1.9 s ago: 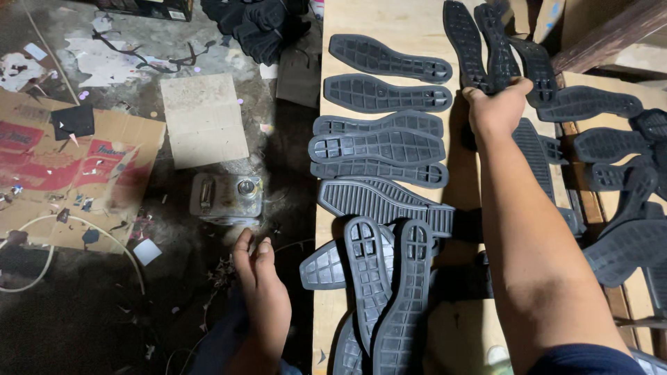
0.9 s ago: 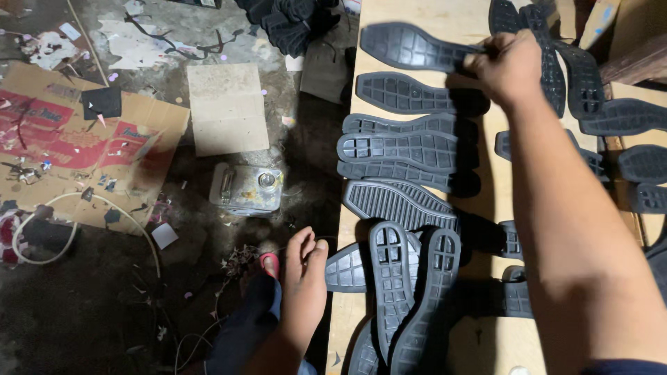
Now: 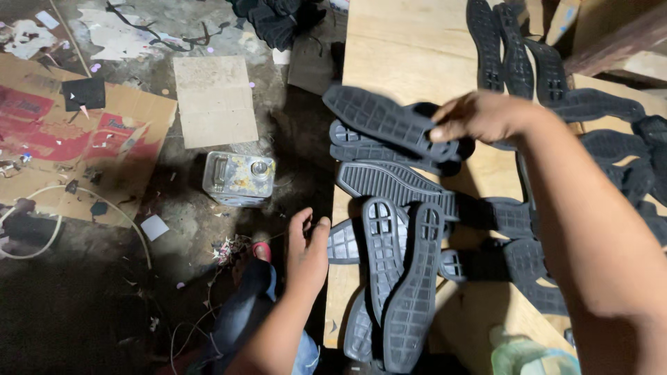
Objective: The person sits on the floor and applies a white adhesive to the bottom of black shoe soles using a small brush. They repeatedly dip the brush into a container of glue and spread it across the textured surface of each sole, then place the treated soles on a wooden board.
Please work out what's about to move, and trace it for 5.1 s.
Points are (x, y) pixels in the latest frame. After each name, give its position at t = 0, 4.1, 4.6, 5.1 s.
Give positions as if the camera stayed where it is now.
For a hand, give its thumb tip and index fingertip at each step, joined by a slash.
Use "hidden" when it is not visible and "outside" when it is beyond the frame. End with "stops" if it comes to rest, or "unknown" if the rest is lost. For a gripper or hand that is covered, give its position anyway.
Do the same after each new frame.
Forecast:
black grid-patterned shoe sole: (414, 289) (414, 289) (416, 292) (369, 299)
black grid-patterned shoe sole: (391, 122) hidden (402, 143) (402, 143)
left hand: (327, 214)/(312, 202) (345, 288)/(334, 266) (402, 349)/(380, 293) (324, 350)/(331, 294)
right hand: (409, 136)/(411, 133) outside outside outside

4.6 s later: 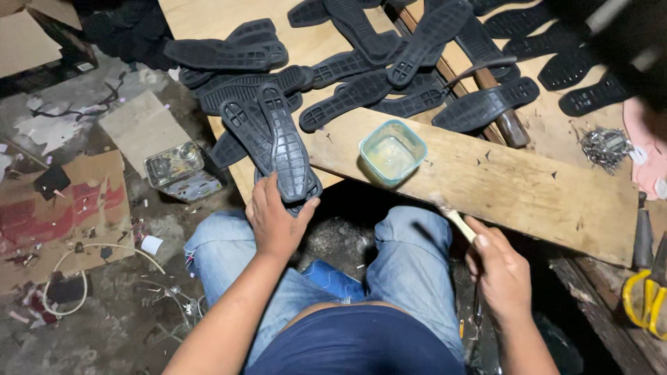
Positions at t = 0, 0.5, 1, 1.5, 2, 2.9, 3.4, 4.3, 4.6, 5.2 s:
black grid-patterned shoe sole: (286, 146) (261, 170) (288, 196) (230, 257) (282, 225) (251, 281) (263, 285) (284, 277) (307, 271) (303, 274)
small brush with red-tipped cream handle: (463, 226) (440, 191) (442, 187) (419, 181) (334, 255) (422, 130) (402, 144) (448, 169) (418, 201) (398, 205)
left hand: (317, 198)/(272, 166) (253, 222)/(248, 189) (286, 214)/(289, 185) (236, 273)/(244, 209) (240, 207)/(296, 180) (226, 241)/(287, 229) (239, 259)/(273, 215) (262, 284)/(295, 202) (298, 295)/(318, 200) (288, 301)/(317, 205)
right hand: (479, 235)/(468, 217) (483, 183)/(458, 182) (446, 192)/(451, 178) (432, 183)/(431, 173) (337, 271)/(338, 255) (414, 138)/(417, 129) (403, 154)/(400, 140) (443, 164)/(439, 162) (409, 210)/(417, 190) (379, 212)/(397, 194)

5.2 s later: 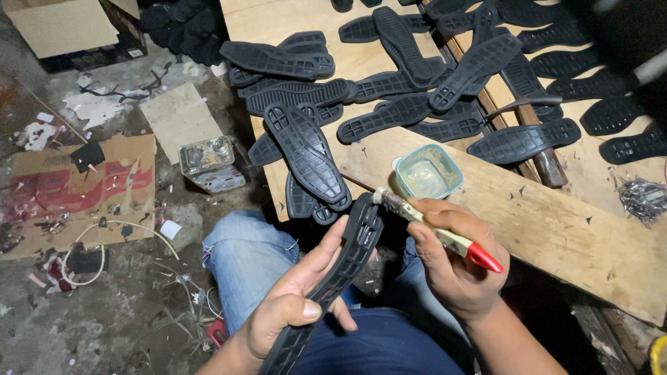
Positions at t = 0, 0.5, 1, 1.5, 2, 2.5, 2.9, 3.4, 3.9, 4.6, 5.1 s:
black grid-patterned shoe sole: (331, 283) (309, 285) (293, 289) (292, 294) (308, 304) (305, 295) (310, 290) (306, 278) (317, 291) (303, 271) (313, 260)
small brush with red-tipped cream handle: (436, 229) (461, 198) (425, 176) (483, 191) (451, 240) (452, 250) (435, 259) (408, 299) (430, 227) (432, 175) (463, 209)
left hand: (320, 308)/(351, 217) (288, 279)/(333, 216) (266, 286)/(315, 215) (269, 279)/(335, 219) (295, 297)/(351, 233) (283, 294)/(341, 219) (288, 289)/(340, 217) (292, 258)/(339, 205) (307, 288)/(357, 222) (276, 262)/(325, 206) (272, 264)/(346, 200)
right hand: (415, 233)/(436, 219) (439, 201)/(451, 191) (426, 187)/(424, 172) (468, 198)/(472, 186) (440, 253)/(442, 240) (434, 257)/(440, 241) (413, 271)/(418, 252) (394, 306)/(394, 287) (418, 234)/(422, 219) (417, 190)/(422, 179) (458, 218)/(452, 206)

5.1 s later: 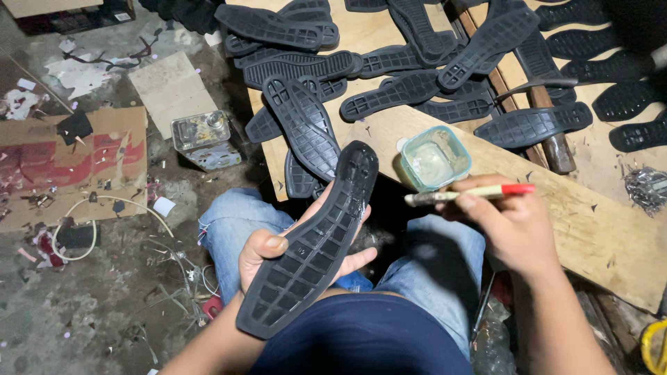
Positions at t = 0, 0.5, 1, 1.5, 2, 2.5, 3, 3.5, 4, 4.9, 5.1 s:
black grid-patterned shoe sole: (316, 242) (329, 241) (328, 237) (315, 236) (328, 221) (334, 225) (336, 199) (351, 182) (346, 172) (327, 197) (329, 195)
small brush with red-tipped cream handle: (469, 194) (435, 251) (448, 247) (444, 204) (456, 247) (448, 263) (446, 277) (419, 272) (394, 321) (436, 163) (452, 159)
left hand: (273, 245)/(350, 180) (282, 250)/(360, 182) (286, 246)/(359, 171) (279, 242)/(337, 171) (285, 223)/(352, 165) (291, 231)/(361, 163) (296, 201)/(349, 142) (304, 197)/(355, 131) (304, 182)/(349, 111) (287, 201)/(334, 145) (290, 194)/(335, 143)
right hand: (464, 203)/(457, 190) (423, 262)/(423, 245) (430, 252)/(430, 239) (430, 209)/(437, 197) (448, 260)/(451, 240) (430, 266)/(431, 251) (428, 283)/(427, 260) (402, 274)/(407, 256) (379, 322)/(381, 306) (424, 176)/(429, 165) (442, 167)/(444, 159)

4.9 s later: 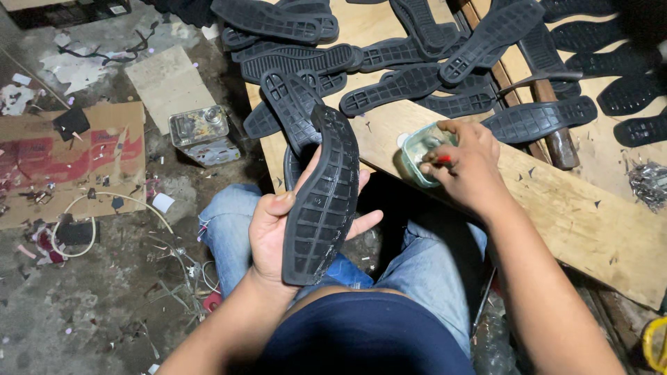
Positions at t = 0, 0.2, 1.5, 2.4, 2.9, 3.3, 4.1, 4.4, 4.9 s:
black grid-patterned shoe sole: (327, 195) (329, 193) (372, 175) (358, 171) (350, 166) (306, 200) (343, 202) (361, 198) (347, 194)
small brush with red-tipped cream handle: (438, 158) (453, 155) (433, 234) (431, 279) (478, 255) (440, 148) (482, 193) (440, 200) (408, 285)
left hand: (286, 199)/(333, 141) (289, 191)/(335, 139) (350, 169)/(370, 118) (326, 159)/(363, 108) (306, 187)/(349, 110) (229, 181)/(309, 124) (276, 176)/(345, 140) (303, 191)/(358, 135) (289, 179)/(337, 127)
right hand: (425, 172)/(431, 161) (443, 163)/(446, 154) (412, 241)/(412, 220) (408, 289)/(403, 275) (445, 249)/(451, 234) (441, 159)/(438, 145) (470, 195)/(468, 186) (423, 205)/(432, 188) (384, 284)/(392, 267)

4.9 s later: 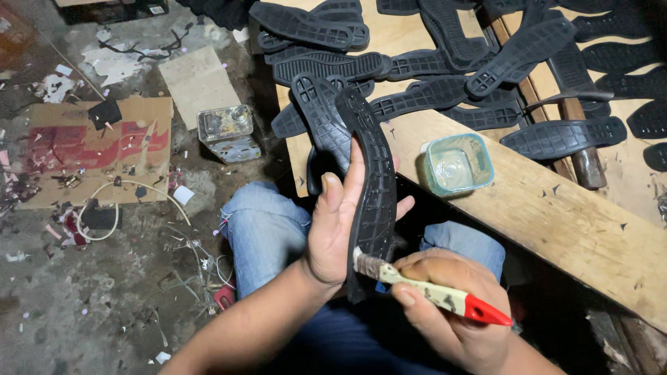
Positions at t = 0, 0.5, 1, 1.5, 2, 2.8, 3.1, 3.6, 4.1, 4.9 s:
black grid-patterned shoe sole: (373, 196) (382, 204) (356, 222) (360, 232) (351, 247) (349, 247) (350, 226) (362, 187) (373, 191) (349, 158)
small brush with red-tipped cream handle: (429, 290) (428, 280) (458, 234) (421, 254) (447, 228) (505, 195) (393, 284) (405, 255) (376, 270) (401, 303)
left hand: (321, 176)/(366, 131) (322, 171)/(389, 144) (299, 174)/(383, 148) (310, 182)/(386, 164) (310, 201)/(391, 185) (304, 215)/(386, 195) (319, 191)/(372, 174) (304, 158)/(372, 142) (314, 155)/(385, 141) (282, 128)/(352, 100)
right hand: (404, 287)/(415, 270) (397, 280)/(410, 264) (439, 238)/(452, 217) (406, 262)/(411, 242) (431, 234)/(437, 211) (478, 192)/(490, 181) (373, 285)/(380, 269) (384, 262)/(390, 246) (370, 281)/(363, 256) (377, 303)/(377, 288)

